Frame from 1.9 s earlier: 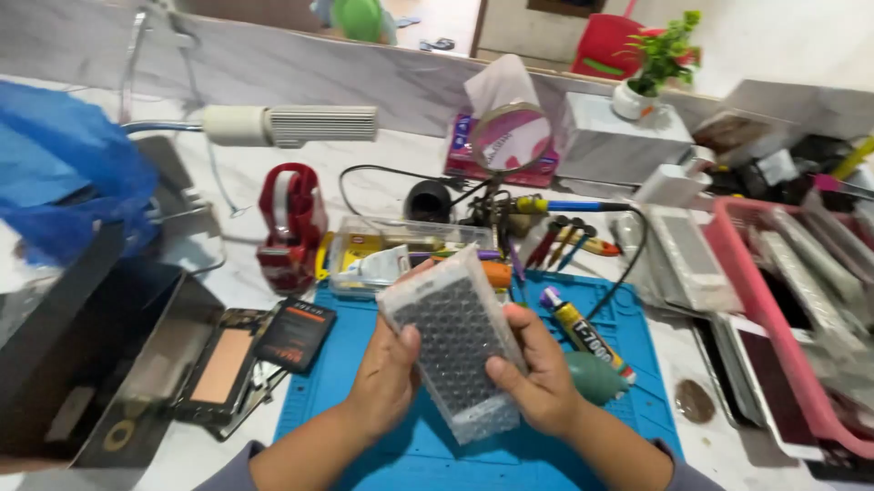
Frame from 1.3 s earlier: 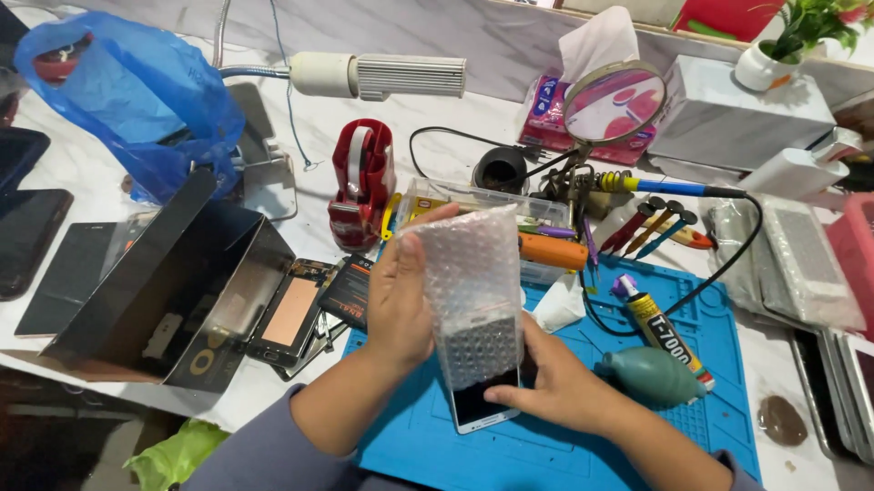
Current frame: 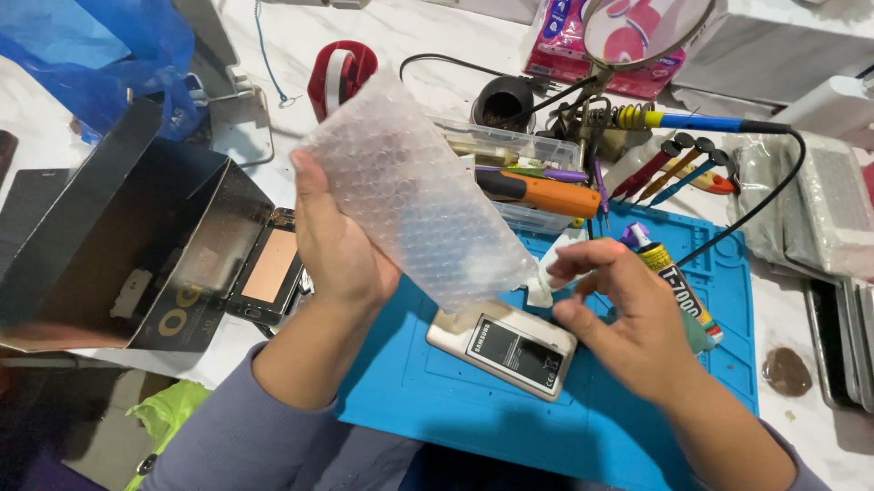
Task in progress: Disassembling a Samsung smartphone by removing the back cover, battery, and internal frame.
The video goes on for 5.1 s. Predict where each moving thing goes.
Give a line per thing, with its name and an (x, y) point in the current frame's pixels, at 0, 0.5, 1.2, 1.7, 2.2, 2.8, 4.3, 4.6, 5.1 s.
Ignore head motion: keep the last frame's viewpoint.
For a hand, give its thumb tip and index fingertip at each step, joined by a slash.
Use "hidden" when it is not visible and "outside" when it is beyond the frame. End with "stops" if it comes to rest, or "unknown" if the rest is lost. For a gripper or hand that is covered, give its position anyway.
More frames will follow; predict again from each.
bubble wrap pouch: (417, 198) (867, 140) (728, 208) stops
white Samsung smartphone: (500, 349) (514, 344) (504, 346) (507, 326) (508, 297) (544, 255) (588, 286) (585, 279) (526, 268)
gold phone back cover: (500, 349) (519, 342) (511, 347) (499, 343) (508, 297) (544, 255) (588, 286) (585, 279) (529, 268)
black and silver Samsung battery: (515, 353) (526, 352) (520, 362) (529, 316) (579, 355) (529, 357) stops
left hand: (293, 160)/(347, 131) (528, 363)/(556, 309) (485, 389)/(540, 323) (520, 343)/(542, 285) (502, 277)/(514, 270) (515, 242)/(520, 223) (539, 329)/(533, 288) (514, 269)/(520, 296) (543, 338)/(537, 210)
right hand: (558, 301)/(561, 258) outside (816, 192)/(857, 165) (548, 364)/(534, 287) (610, 345)/(604, 341) (550, 300)/(541, 315) (646, 271)/(621, 299) (644, 267)/(612, 288) (552, 277)/(547, 254)

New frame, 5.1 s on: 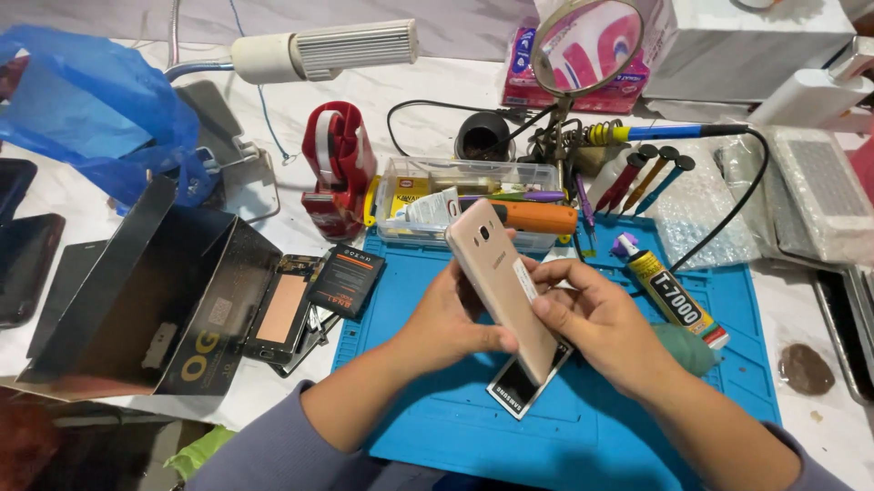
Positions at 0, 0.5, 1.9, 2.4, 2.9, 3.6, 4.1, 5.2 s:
white Samsung smartphone: (504, 289) (494, 269) (530, 307) (536, 308) (533, 304) (538, 301) (525, 292) (478, 266)
gold phone back cover: (507, 289) (484, 271) hidden hidden hidden hidden (549, 293) (580, 273)
left hand: (521, 355)/(510, 234) (519, 326)/(494, 227) (551, 368)/(528, 261) (556, 367)/(531, 260) (550, 364)/(528, 258) (551, 362)/(531, 257) (535, 346)/(516, 246) (462, 252)/(517, 256)
right hand: (532, 295)/(528, 274) (512, 350)/(515, 288) (573, 325)/(568, 298) (590, 330)/(580, 304) (578, 318)/(567, 303) (596, 315)/(584, 302) (537, 328)/(535, 271) (613, 258)/(618, 221)

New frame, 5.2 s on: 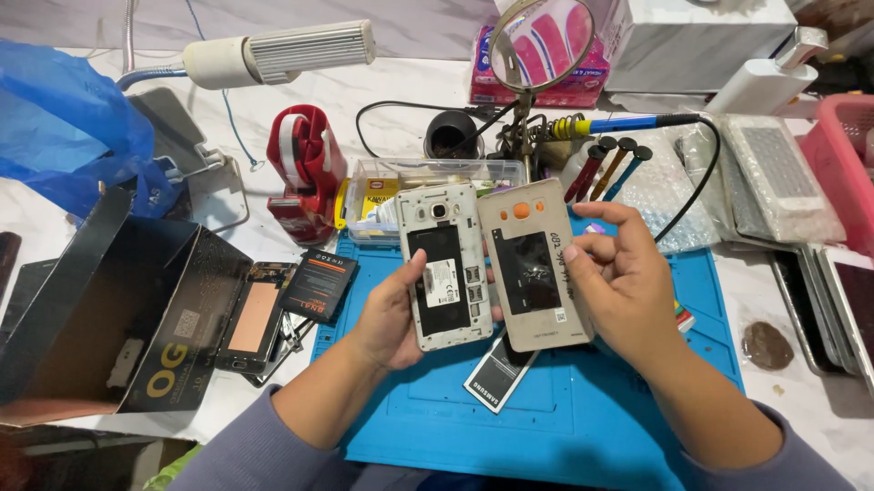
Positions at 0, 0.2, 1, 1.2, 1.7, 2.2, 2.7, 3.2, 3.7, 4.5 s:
white Samsung smartphone: (445, 265) (427, 261) (400, 256) (404, 257) (449, 260) (490, 231) (459, 278) (466, 254) (484, 276) (495, 280)
gold phone back cover: (534, 266) (533, 261) (474, 319) (461, 337) (422, 363) stops
left hand: (428, 251)/(484, 253) (399, 242)/(466, 221) (344, 238)/(459, 231) (343, 235)/(455, 221) (398, 275)/(468, 260) (461, 309)/(460, 338) (418, 320)/(461, 231) (481, 312)/(447, 216) (491, 321)/(466, 228) (508, 340)/(474, 237)
right hand: (576, 249)/(578, 213) (578, 243)/(579, 210) (511, 296)/(498, 261) (494, 311)/(483, 265) (500, 316)/(487, 324) (529, 304)/(520, 320) (506, 325)/(493, 354) (513, 318)/(504, 295) (538, 307)/(536, 275) (557, 292)/(560, 266)

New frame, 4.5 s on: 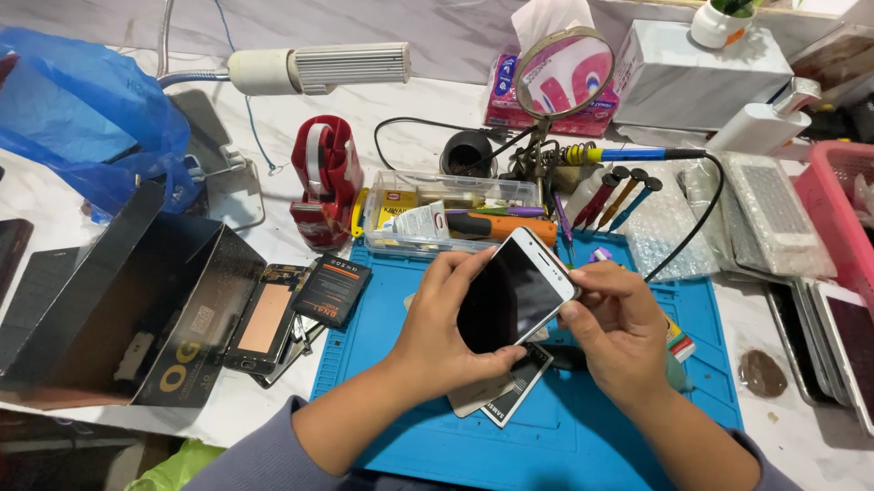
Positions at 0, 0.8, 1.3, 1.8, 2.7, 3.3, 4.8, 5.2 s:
white Samsung smartphone: (512, 292) (508, 294) (495, 290) (417, 245) (435, 255) (502, 300) (497, 345) (512, 373)
black and silver Samsung battery: (516, 385) (516, 385) (516, 385) (516, 392) (550, 434) (550, 426) stops
left hand: (522, 350)/(495, 249) (519, 353)/(500, 256) (502, 332)/(492, 248) (385, 242)/(444, 217) (395, 241)/(466, 227) (509, 333)/(499, 249) (514, 384)/(501, 322) (515, 422)/(508, 345)
right hand: (571, 306)/(576, 281) (540, 325)/(567, 264) (532, 331)/(558, 274) (532, 391)/(523, 366) (557, 440)/(562, 414) (534, 339)/(532, 328) (530, 386)/(526, 358) (534, 436)/(549, 375)

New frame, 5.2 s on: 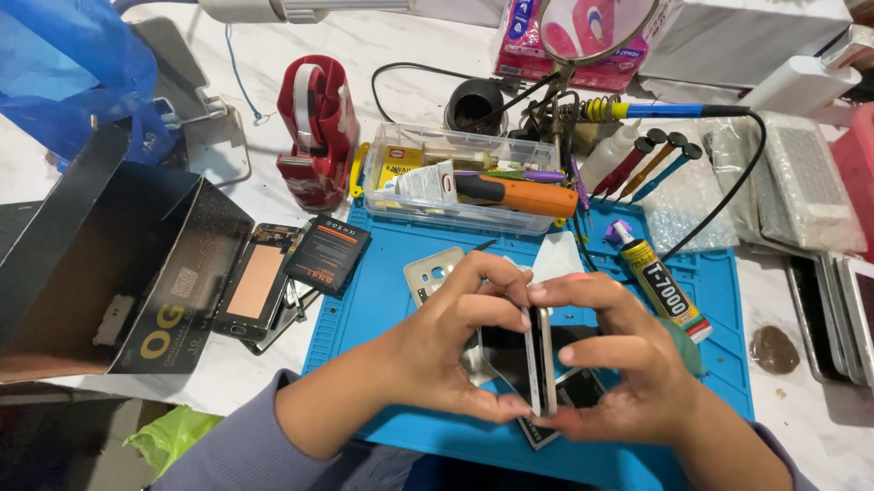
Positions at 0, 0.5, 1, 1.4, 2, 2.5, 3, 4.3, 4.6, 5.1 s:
white Samsung smartphone: (526, 355) (531, 355) (535, 330) (538, 336) (519, 314) (517, 317) (561, 287) (567, 270) (566, 271) (582, 279)
left hand: (527, 407)/(524, 325) (530, 411)/(540, 317) (535, 389)/(538, 262) (538, 378)/(533, 247) (520, 314)/(494, 228) (515, 309)/(483, 205) (535, 355)/(502, 211) (538, 361)/(528, 241) (534, 364)/(526, 241) (520, 310)/(521, 238)
right hand: (546, 421)/(569, 359) (545, 422)/(586, 359) (560, 392)/(592, 303) (564, 366)/(586, 277) (518, 345)/(527, 258) (519, 342)/(524, 260) (573, 293)/(579, 227) (575, 282)/(594, 211) (572, 296)/(596, 210) (621, 276)/(564, 214)

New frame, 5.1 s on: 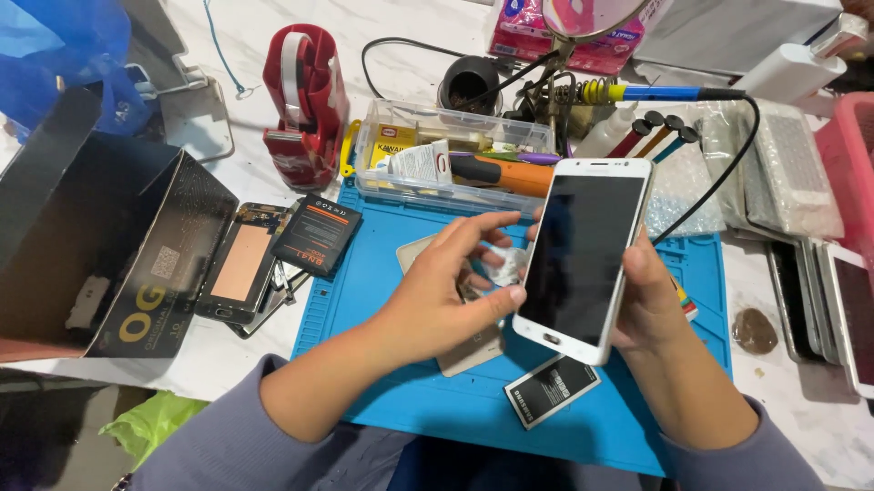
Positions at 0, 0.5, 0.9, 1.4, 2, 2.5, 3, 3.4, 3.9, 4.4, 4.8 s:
white Samsung smartphone: (582, 259) (537, 330) (463, 255) (473, 261) (463, 253) (458, 251) (459, 250) (458, 255) (464, 257) (464, 268) (462, 274)
left hand: (519, 291)/(519, 218) (539, 373)/(569, 301) (473, 299)/(487, 210) (487, 304)/(495, 207) (478, 292)/(479, 192) (472, 276)/(474, 188) (475, 274)/(478, 189) (495, 287)/(490, 191) (510, 294)/(497, 208) (511, 302)/(511, 233) (508, 297)/(519, 248)
right hand: (623, 255)/(563, 194) (540, 267)/(514, 280) (529, 335)/(519, 318) (495, 328)/(503, 333) (570, 259)/(550, 245) (534, 280)/(518, 244) (534, 281)/(514, 242) (538, 279)/(517, 263) (542, 276)/(521, 265) (546, 276)/(556, 264) (541, 279)/(542, 272)

